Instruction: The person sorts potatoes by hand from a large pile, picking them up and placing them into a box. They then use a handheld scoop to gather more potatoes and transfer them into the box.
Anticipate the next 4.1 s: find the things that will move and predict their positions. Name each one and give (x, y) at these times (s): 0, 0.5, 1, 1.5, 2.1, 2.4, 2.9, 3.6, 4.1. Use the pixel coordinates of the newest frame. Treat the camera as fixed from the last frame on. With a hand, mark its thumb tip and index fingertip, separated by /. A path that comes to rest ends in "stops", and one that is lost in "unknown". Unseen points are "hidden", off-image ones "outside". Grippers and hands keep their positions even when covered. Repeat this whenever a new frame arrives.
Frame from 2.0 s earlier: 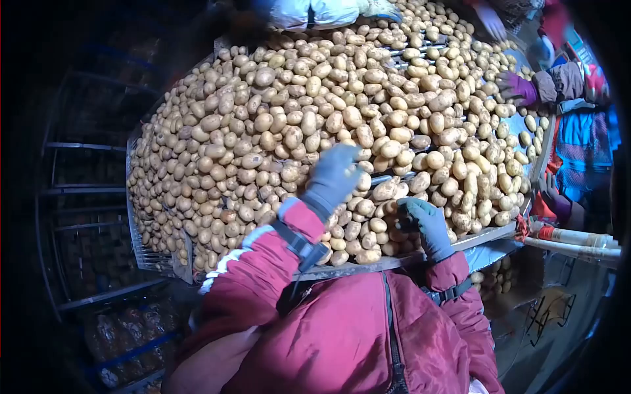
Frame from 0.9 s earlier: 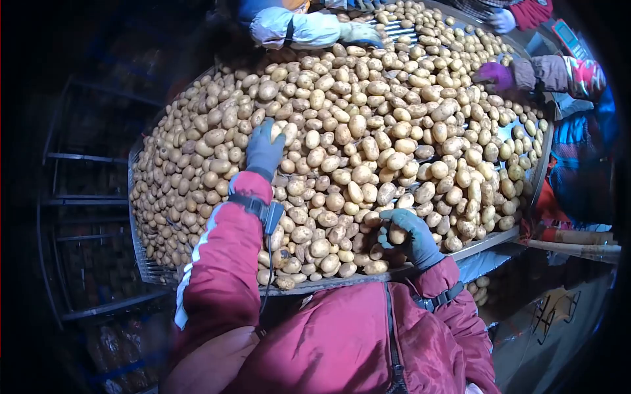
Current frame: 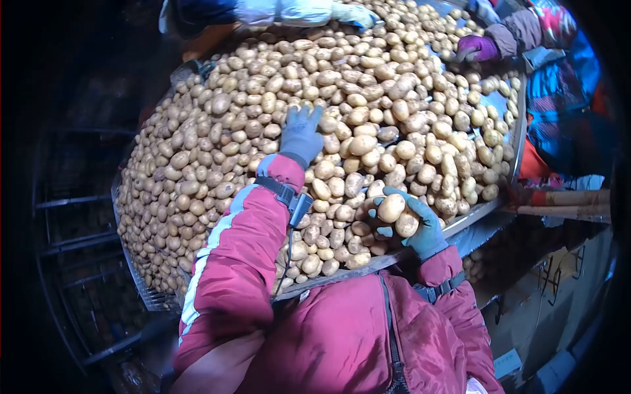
small oval potato: (407, 225) (410, 224) (396, 224) (457, 265) hidden hidden hidden hidden hidden
oval yellow potato: (391, 207) (393, 212) (421, 230) (447, 248) hidden hidden hidden hidden hidden
oval yellow potato: hidden hidden (389, 208) (465, 247) hidden hidden hidden hidden hidden
pale oblong potato: hidden hidden hidden hidden (369, 137) (333, 163) (317, 168) hidden hidden
left hand: (317, 135)/(319, 115) (323, 157)/(325, 138) (394, 227)/(401, 187) (409, 219)/(409, 188) (376, 139)/(375, 126) (328, 163)/(328, 152) (278, 201)/(271, 188) (333, 191)/(315, 171) (219, 125)/(206, 119)
right hand: (412, 199)/(389, 190) (392, 226)/(394, 198) (401, 205)/(386, 199) (477, 243)/(456, 234) (468, 225)/(454, 220) (404, 202)/(396, 196) (435, 130)/(437, 117) (391, 146)/(391, 141) (397, 174)/(392, 186)

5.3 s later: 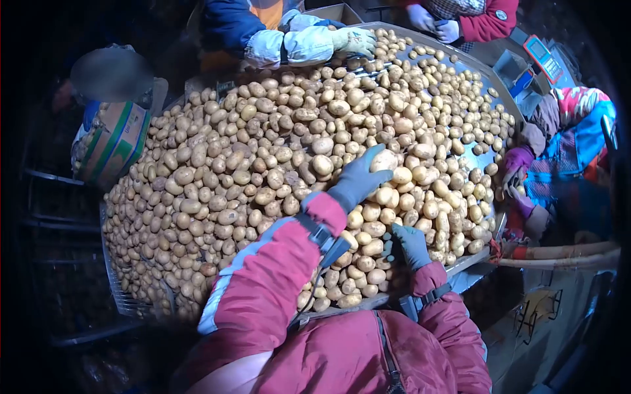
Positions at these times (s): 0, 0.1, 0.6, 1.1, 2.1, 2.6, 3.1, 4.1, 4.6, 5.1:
large pale potato: (384, 163) (377, 171) (394, 261) (454, 314) hidden hidden hidden hidden hidden hidden
oval tan potato: hidden hidden hidden hidden (393, 255) (407, 251) (408, 279) (446, 300) (461, 309) hidden
smooth yellow potato: hidden hidden hidden hidden hidden hidden hidden (416, 261) (467, 295) hidden
left hand: (390, 176)/(381, 146) (384, 184)/(380, 158) (389, 271)/(393, 242) (295, 173)/(282, 159) (343, 233)/(336, 215) (330, 172)/(324, 153) (354, 209)/(351, 187) (421, 273)/(427, 249) (373, 223)/(376, 208) (371, 239)/(376, 210)
right hand: (395, 226)/(391, 235) (393, 226)/(389, 236) (396, 245)/(386, 239) (468, 301)/(456, 298) (389, 264)/(397, 239) (420, 238)/(402, 233) (408, 262)/(397, 262) (428, 247)/(410, 246) (473, 284)/(464, 286) (453, 272)/(448, 268)

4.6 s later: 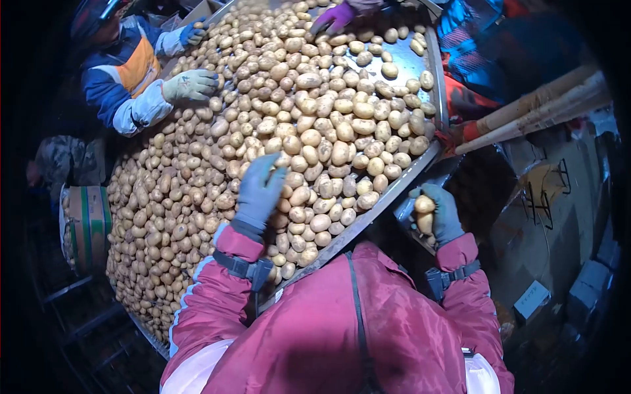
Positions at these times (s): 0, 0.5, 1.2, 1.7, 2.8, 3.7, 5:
small yellow potato: hidden hidden hidden hidden (268, 228) (358, 248) (482, 285)
left hand: (280, 175)/(276, 160) (294, 190)/(282, 161) (172, 241)/(157, 241) (226, 199)/(205, 188) (273, 244)/(268, 218) (243, 136)/(243, 134) (322, 215)/(329, 205)
right hand: (426, 189)/(416, 196) (395, 186)/(389, 183) (333, 157)/(328, 143) (334, 153)/(331, 138) (276, 238)/(273, 226) (354, 235)/(347, 231) (501, 271)/(488, 265)

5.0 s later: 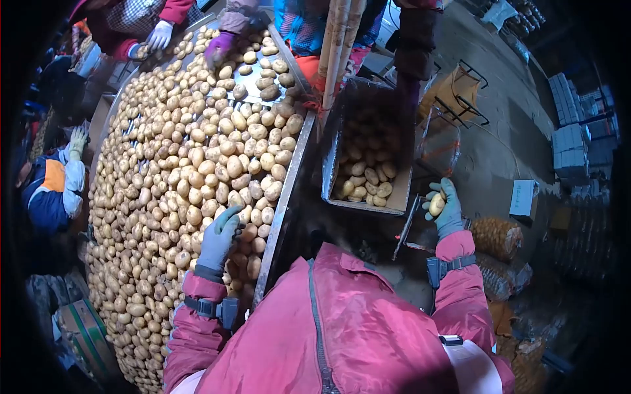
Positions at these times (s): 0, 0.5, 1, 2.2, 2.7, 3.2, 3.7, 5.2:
left hand: (237, 220)/(240, 210) (220, 235)/(223, 224) (223, 234)/(225, 225) (194, 337)/(179, 336) (194, 294)/(177, 294) (165, 258)/(163, 249) (186, 321)/(177, 318) (196, 332)/(188, 330)
right hand: (445, 179)/(431, 184) (446, 183)/(430, 189) (439, 175)/(423, 180) (225, 319)/(221, 319) (231, 329)/(215, 324) (193, 220)/(194, 218) (199, 294)/(202, 293) (200, 316)/(203, 316)

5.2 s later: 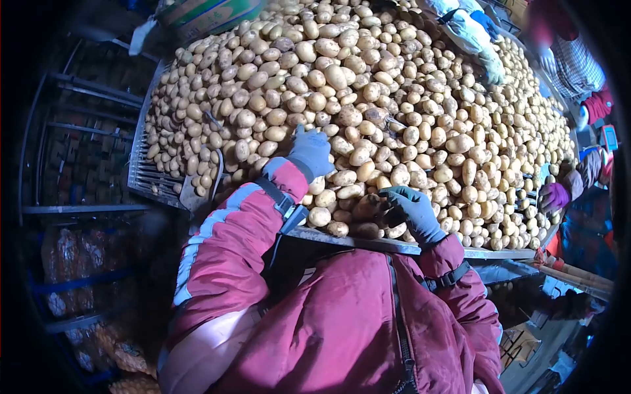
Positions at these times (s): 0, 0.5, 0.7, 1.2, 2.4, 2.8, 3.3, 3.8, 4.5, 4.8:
round tan potato: hidden (400, 205) (409, 214) (431, 231) hidden hidden hidden hidden hidden hidden
round brownish potato: hidden hidden hidden hidden hidden hidden (415, 175) (428, 204) (476, 294) (479, 340)
large oblong potato: (335, 77) (335, 77) (335, 77) (335, 77) (335, 77) (335, 77) (335, 77) (390, 123) (485, 276) (495, 330)
left hand: (330, 166)/(323, 152) (365, 129)/(357, 109) (365, 125)/(358, 104) (383, 122)/(380, 117) (344, 135)/(342, 132) (394, 146)/(392, 138) (399, 128)/(396, 111) (394, 106)/(400, 121) (449, 192)/(452, 182) (439, 188)/(448, 176)
right hand: (391, 193)/(383, 192) (403, 187)/(392, 190) (400, 211)/(403, 199) (441, 216)/(425, 214) (516, 297)/(520, 288) (469, 190)/(459, 184) (426, 158)/(406, 164) (436, 177)/(415, 172) (493, 277)/(481, 272) (497, 338)/(490, 327)

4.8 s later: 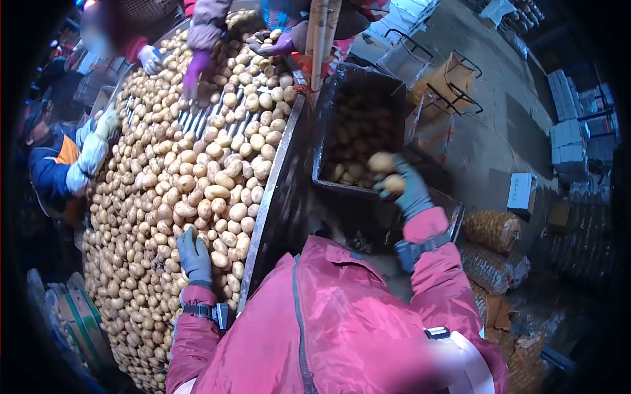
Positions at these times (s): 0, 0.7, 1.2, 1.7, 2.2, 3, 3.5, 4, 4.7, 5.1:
round brownish potato: (393, 184) (372, 166) (391, 186) hidden hidden hidden hidden hidden hidden hidden
left hand: (199, 240)/(190, 228) (203, 241)/(195, 232) (201, 242)/(193, 233) (202, 241)/(193, 232) (203, 243)/(194, 233) (205, 242)/(194, 233) (206, 242)/(194, 233) (211, 239)/(201, 233) (201, 200)/(179, 197) (178, 172)/(165, 165)
right hand: (398, 156)/(382, 165) (383, 158)/(372, 153) (401, 170)/(381, 180) (430, 194)/(427, 193) (366, 130)/(368, 120) (341, 142)/(342, 134) (360, 130)/(365, 127) (307, 153)/(302, 160) (207, 220)/(202, 211) (198, 178)/(195, 168)

